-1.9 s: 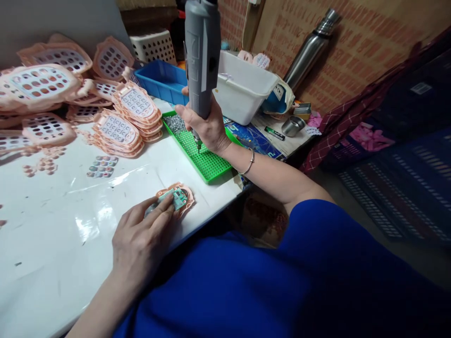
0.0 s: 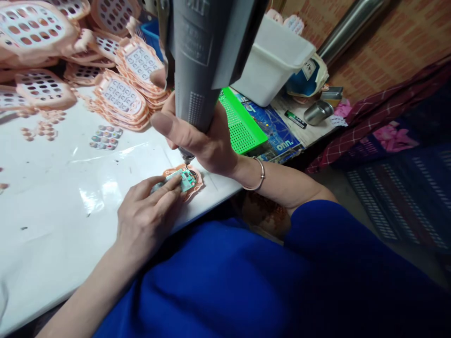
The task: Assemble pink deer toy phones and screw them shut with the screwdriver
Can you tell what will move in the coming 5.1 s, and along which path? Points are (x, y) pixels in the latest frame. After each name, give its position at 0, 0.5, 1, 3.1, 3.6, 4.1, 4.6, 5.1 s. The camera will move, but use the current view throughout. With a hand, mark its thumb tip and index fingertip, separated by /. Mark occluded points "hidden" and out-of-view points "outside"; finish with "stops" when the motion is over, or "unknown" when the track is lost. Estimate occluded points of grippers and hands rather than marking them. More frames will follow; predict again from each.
gray electric screwdriver: (197, 58) hidden hidden hidden hidden outside outside outside
pink toy phone back shell with circuit board: (180, 184) (180, 184) (181, 185) (171, 195) (171, 197) (179, 186) (106, 216) (116, 206)
left hand: (179, 192)/(181, 195) (179, 192)/(181, 196) (169, 199)/(180, 192) (180, 190)/(169, 173) (177, 192)/(169, 178) (175, 195)/(146, 156) (108, 231)/(71, 201) (123, 218)/(105, 190)

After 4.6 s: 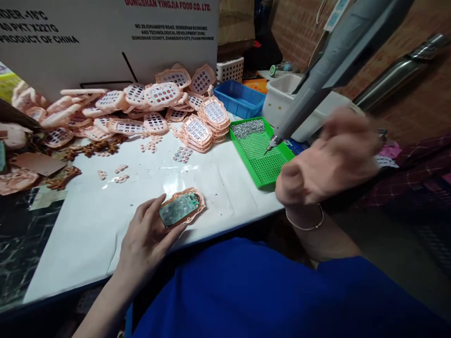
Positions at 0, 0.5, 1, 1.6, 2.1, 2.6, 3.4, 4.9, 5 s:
pink toy phone back shell with circuit board: (180, 208) (184, 204) (182, 202) (186, 204) (190, 202) (191, 202) (192, 201) (208, 104) (208, 107)
brown toy antler: hidden hidden hidden (196, 177) (204, 182) (206, 186) hidden hidden hidden
left hand: (179, 220)/(165, 194) (186, 214)/(181, 191) (187, 214)/(179, 191) (193, 218)/(186, 191) (193, 217)/(189, 191) (194, 215)/(192, 191) (198, 216)/(190, 192) (180, 149)/(194, 153) (182, 150)/(194, 154)
right hand: (276, 163)/(334, 132) (133, 155)/(139, 161) (91, 139)/(94, 143) (200, 199)/(199, 190) (208, 204)/(203, 200) (209, 210)/(203, 204) (200, 184)/(201, 187) (202, 116)/(214, 96) (203, 118)/(213, 100)

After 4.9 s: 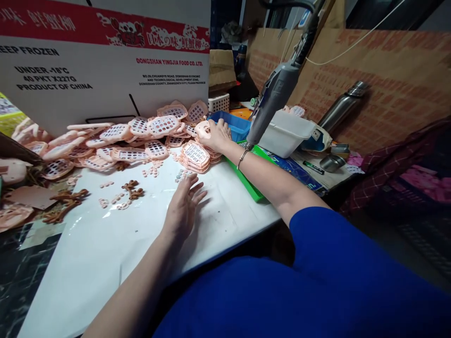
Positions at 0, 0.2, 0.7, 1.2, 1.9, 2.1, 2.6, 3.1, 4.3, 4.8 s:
gray electric screwdriver: (273, 101) (273, 101) (273, 101) (273, 101) (273, 101) (273, 101) (273, 101) (302, 108) (274, 123) (290, 122)
pink toy phone back shell with circuit board: (204, 131) (204, 134) (193, 139) (207, 198) (218, 219) (210, 217) (205, 204) (231, 217) (245, 212) (244, 213)
brown toy antler: hidden hidden hidden (189, 177) (213, 197) (199, 197) (182, 184) (227, 183) (242, 185) (241, 186)
brown toy antler: hidden hidden hidden (182, 199) (195, 212) (181, 216) (173, 197) (218, 190) (230, 190) (228, 190)
pink toy phone front shell with keypad: (207, 137) (207, 139) (194, 144) (206, 205) (217, 227) (211, 226) (206, 214) hidden hidden hidden
left hand: (188, 172)/(196, 175) (189, 173)/(197, 176) (182, 169)/(186, 169) unknown
right hand: (200, 141)/(209, 125) (200, 143)/(208, 128) (190, 156)/(194, 132) (200, 226)/(201, 178) (215, 214)/(222, 207) (213, 221)/(210, 209) (213, 219)/(212, 211) (290, 137)/(289, 121) (254, 130)/(256, 135) (278, 136)/(254, 132)

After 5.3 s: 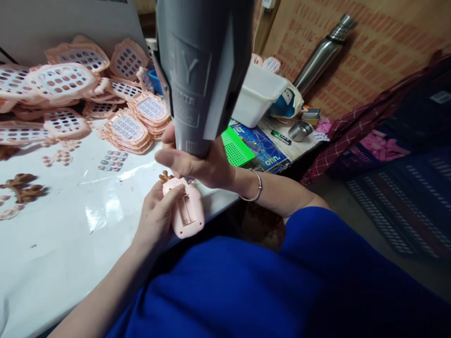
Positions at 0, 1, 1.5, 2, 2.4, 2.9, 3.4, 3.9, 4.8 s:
gray electric screwdriver: (225, 61) (230, 65) (184, 62) (220, 58) (237, 56) (234, 72) (222, 67) (211, 84) (201, 88)
pink toy phone back shell with circuit board: (185, 207) (193, 197) (191, 200) (194, 203) (201, 227) (171, 190) (162, 185) (163, 184) (169, 186)
brown toy antler: (185, 168) (191, 166) (198, 174) (204, 181) (209, 187) (157, 158) (144, 161) (148, 159) (155, 161)
brown toy antler: (165, 176) (172, 172) (170, 173) (180, 183) (188, 190) (137, 173) (128, 176) (131, 175) (138, 175)
left hand: (191, 182)/(183, 179) (197, 187)/(186, 177) (197, 186)/(190, 177) (199, 187)/(193, 180) (205, 221)/(205, 208) (185, 199)/(176, 184) (176, 187)/(167, 172) (181, 189)/(171, 175) (181, 188)/(171, 174)

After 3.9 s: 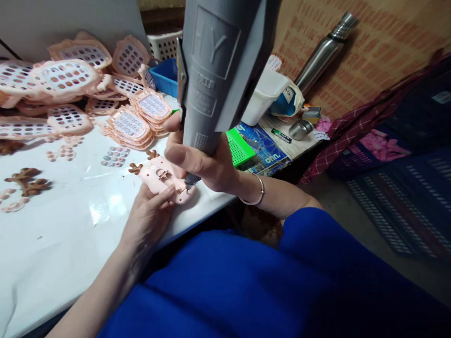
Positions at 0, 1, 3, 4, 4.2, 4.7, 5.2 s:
gray electric screwdriver: (215, 80) (205, 84) hidden (238, 67) (203, 80) (193, 89) (186, 95)
left hand: (183, 184)/(173, 171) (183, 183)/(173, 170) (178, 175)/(170, 165) (180, 180)/(170, 166) (180, 181)/(168, 165) (181, 181)/(168, 169) (184, 177)/(173, 167)
right hand: (131, 154)/(155, 129) (158, 147)/(166, 129) unknown

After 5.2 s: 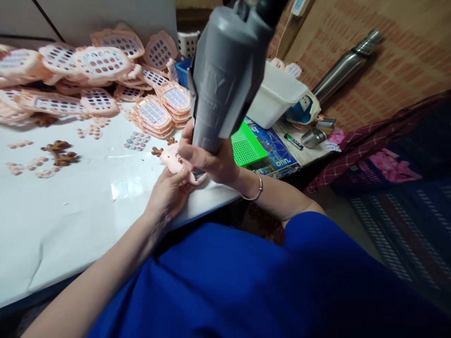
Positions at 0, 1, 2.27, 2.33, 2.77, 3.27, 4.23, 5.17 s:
gray electric screwdriver: (222, 89) (277, 38) stops
pink toy phone back shell with circuit board: (182, 163) (154, 196) (145, 236) (143, 238) (139, 236) (90, 245) (76, 265) hidden
brown toy antler: hidden hidden (165, 209) (164, 222) (154, 226) (61, 235) outside hidden
brown toy antler: (157, 151) hidden hidden hidden hidden outside outside hidden
pink toy phone front shell with keypad: hidden hidden hidden hidden hidden (90, 255) (73, 276) hidden
left hand: (201, 167)/(191, 157) (161, 199)/(160, 194) (149, 242)/(155, 225) (150, 242)/(155, 226) (149, 231)/(152, 214) (78, 259)/(64, 246) (2, 285)/outside outside
right hand: (152, 147)/(170, 146) (154, 203)/(149, 187) (132, 245)/(144, 232) (133, 254)/(142, 239) (128, 244)/(142, 237) (116, 255)/(106, 200) (74, 282)/(63, 229) (131, 218)/(124, 226)

